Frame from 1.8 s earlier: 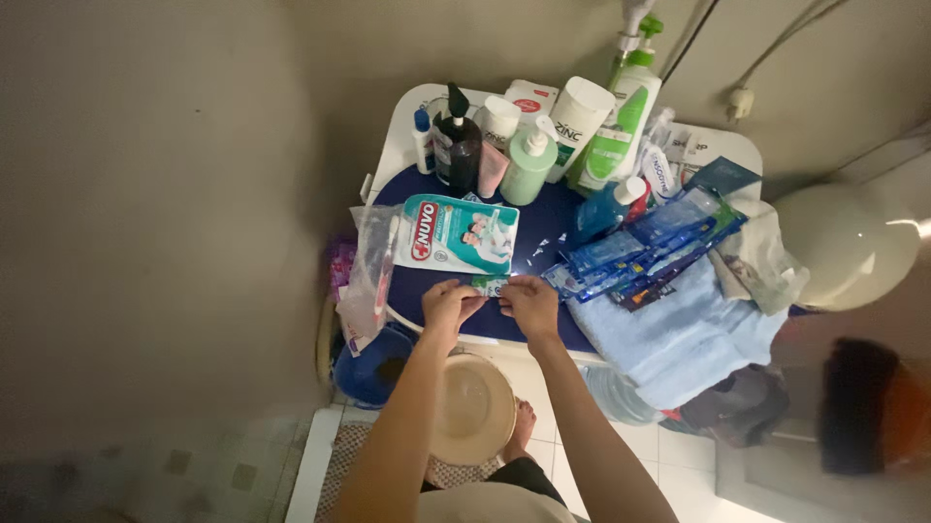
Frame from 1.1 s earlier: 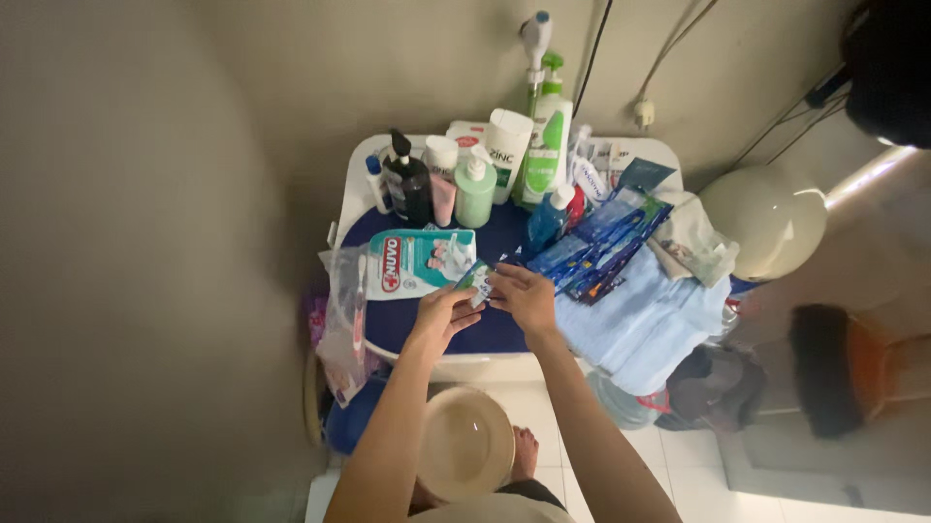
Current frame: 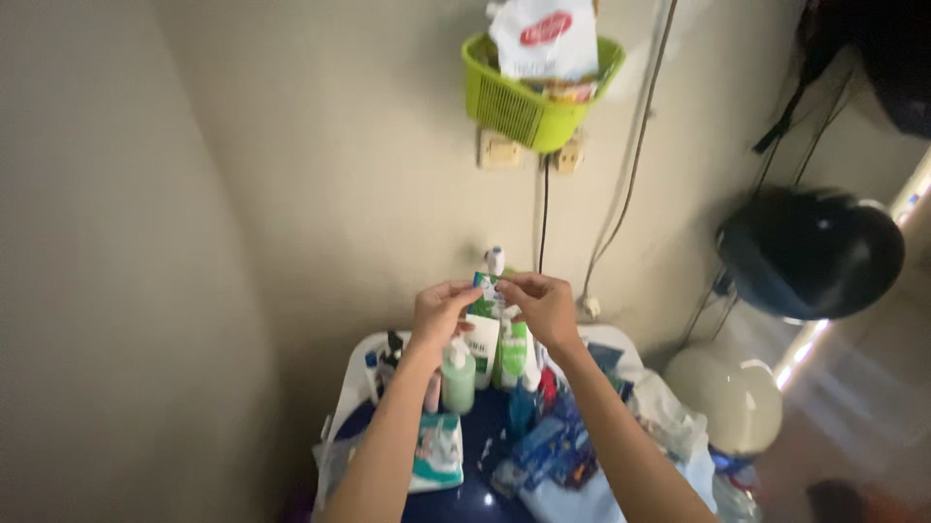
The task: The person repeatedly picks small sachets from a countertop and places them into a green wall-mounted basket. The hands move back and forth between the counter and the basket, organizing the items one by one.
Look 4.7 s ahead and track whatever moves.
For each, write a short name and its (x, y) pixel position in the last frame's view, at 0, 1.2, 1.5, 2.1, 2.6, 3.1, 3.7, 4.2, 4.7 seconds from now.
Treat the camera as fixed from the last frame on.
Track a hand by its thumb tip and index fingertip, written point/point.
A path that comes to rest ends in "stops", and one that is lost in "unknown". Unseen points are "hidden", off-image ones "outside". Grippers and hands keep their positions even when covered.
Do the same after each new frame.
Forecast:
small green and white sachet: (487, 293) (582, 102) (599, 72) (598, 62) (596, 67) (587, 71) hidden hidden hidden
left hand: (478, 289)/(480, 288) (579, 94)/(576, 87) (601, 66)/(603, 59) (590, 68)/(594, 55) (599, 64)/(589, 69) (579, 77)/(573, 81) (556, 67)/(556, 59) (510, 188)/(509, 191) (487, 286)/(488, 288)
right hand: (504, 285)/(501, 283) (608, 87)/(609, 84) (624, 58)/(624, 55) (612, 53)/(611, 51) (608, 61)/(603, 58) (596, 82)/(593, 71) (623, 104)/(640, 78) (588, 198)/(591, 184) (526, 293)/(526, 282)

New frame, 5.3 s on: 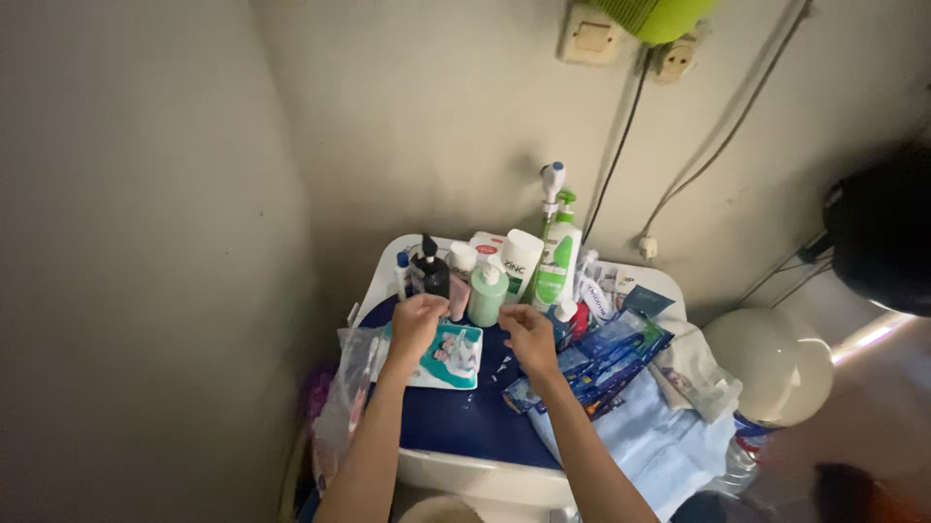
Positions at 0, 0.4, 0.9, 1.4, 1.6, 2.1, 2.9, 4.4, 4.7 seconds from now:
small green and white sachet: hidden hidden (449, 327) (447, 326) (444, 325) (445, 319) (459, 310) (571, 149) (633, 52)
left hand: (444, 302)/(448, 301) (422, 320)/(425, 319) (436, 316)/(441, 314) (436, 322)/(443, 317) (433, 320)/(442, 316) (434, 315)/(440, 312) (452, 310)/(453, 310) (553, 149)/(554, 148) (615, 47)/(617, 38)
right hand: (502, 318)/(502, 310) (468, 330)/(470, 318) (448, 339)/(455, 318) (454, 326)/(458, 325) (449, 325)/(451, 325) (454, 324)/(452, 320) (473, 317)/(478, 308) (594, 147)/(588, 146) (658, 55)/(674, 26)

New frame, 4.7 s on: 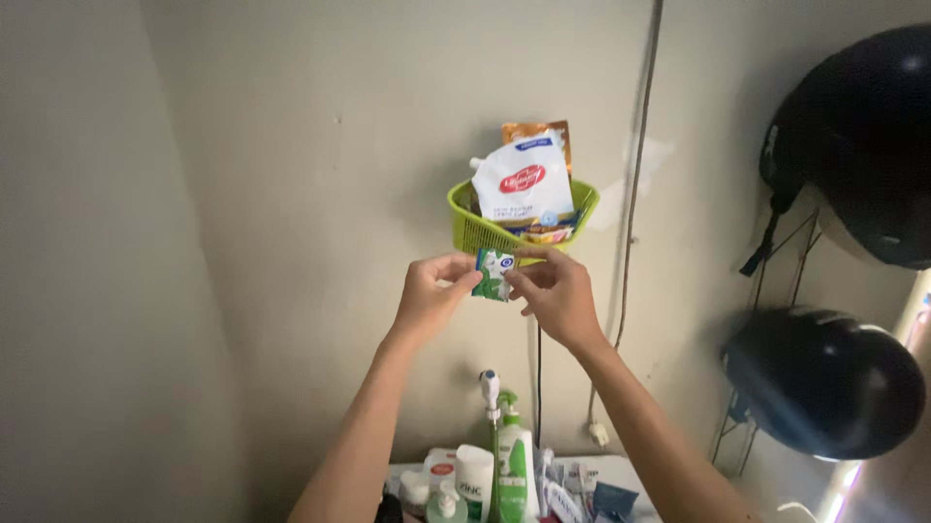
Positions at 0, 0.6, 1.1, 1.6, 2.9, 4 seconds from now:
small green and white sachet: (495, 275) (563, 172) (581, 182) (573, 188) hidden hidden
left hand: (481, 274)/(482, 267) (551, 179)/(544, 165) (578, 189)/(576, 178) (564, 197)/(569, 179) (571, 201)/(573, 181) (473, 232)/(471, 222)
right hand: (509, 275)/(516, 255) (581, 167)/(584, 158) (598, 173)/(600, 170) (589, 182)/(589, 180) (599, 205)/(604, 177) (595, 269)/(602, 244)

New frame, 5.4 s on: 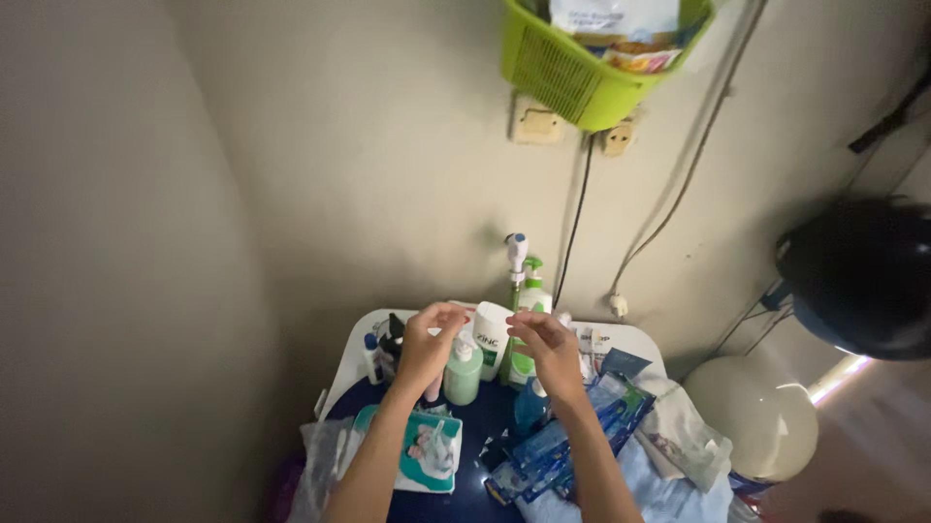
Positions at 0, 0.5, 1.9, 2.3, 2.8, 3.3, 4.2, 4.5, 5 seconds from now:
small green, white and blue sachet: hidden hidden (439, 404) (444, 398) (446, 386) (442, 379) (499, 303) (517, 269) (606, 154)
left hand: (460, 319)/(464, 316) (439, 365)/(442, 365) (427, 396)/(433, 392) (429, 395)/(429, 386) (434, 390)/(438, 387) (435, 376)/(435, 365) (491, 302)/(493, 300) (509, 268)/(509, 267) (598, 156)/(595, 152)
right hand: (520, 327)/(515, 319) (477, 371)/(472, 367) (455, 408)/(449, 408) (462, 404)/(455, 399) (467, 391)/(459, 386) (456, 385)/(454, 377) (512, 304)/(507, 303) (531, 273)/(526, 271) (624, 153)/(625, 152)

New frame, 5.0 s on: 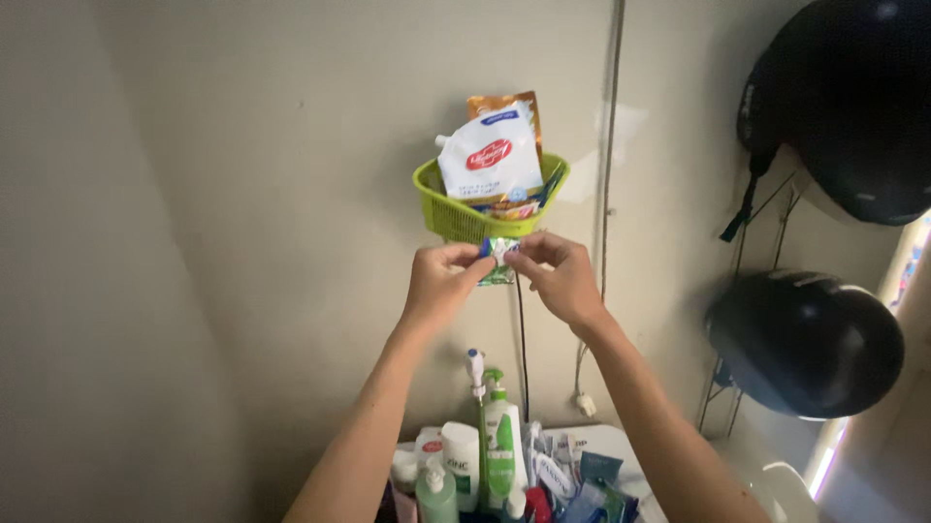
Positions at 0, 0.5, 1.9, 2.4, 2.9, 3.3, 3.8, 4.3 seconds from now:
small green, white and blue sachet: (499, 260) (545, 174) (546, 173) (542, 178) (551, 173) hidden hidden hidden
left hand: (491, 263)/(490, 260) (539, 178)/(536, 167) (551, 172)/(537, 178) (542, 186)/(530, 186) (544, 178)/(535, 175) (535, 179)/(532, 176) (532, 185)/(530, 180) (441, 314)/(445, 312)
right hand: (511, 257)/(515, 256) (556, 167)/(559, 163) (549, 177)/(549, 173) (549, 175)/(545, 176) (552, 182)/(547, 166) (560, 187)/(566, 162) (567, 209)/(576, 186) (563, 307)/(566, 295)

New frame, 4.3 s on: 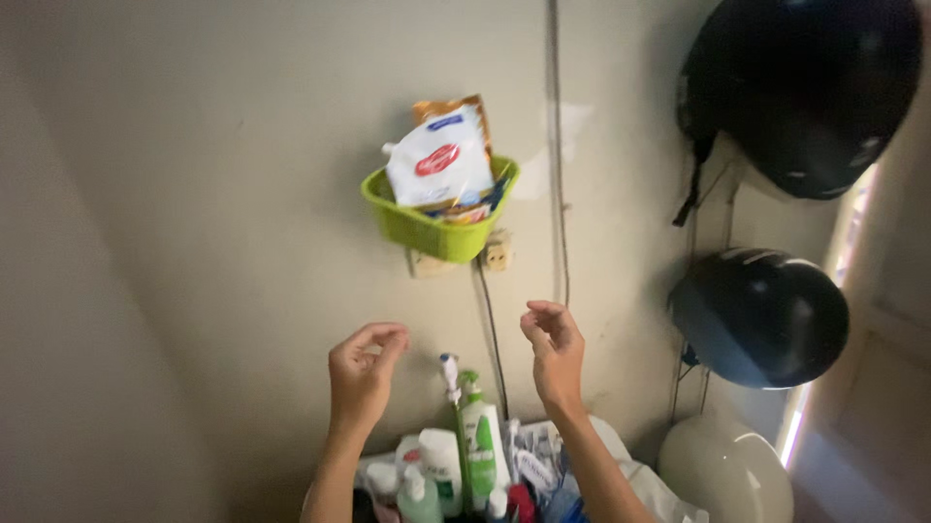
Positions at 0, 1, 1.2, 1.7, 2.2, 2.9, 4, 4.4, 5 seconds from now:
small white and blue sachet: hidden hidden hidden hidden hidden outside outside (425, 520) (412, 492)
left hand: (400, 340)/(406, 337) (366, 501)/(369, 494) (362, 520)/(366, 514) outside outside outside outside outside (401, 489)/(400, 494)
right hand: (525, 318)/(528, 305) (411, 496)/(404, 484) (417, 521)/(411, 512) outside outside outside (449, 518)/outside (436, 521)/(434, 516) (420, 498)/(425, 490)

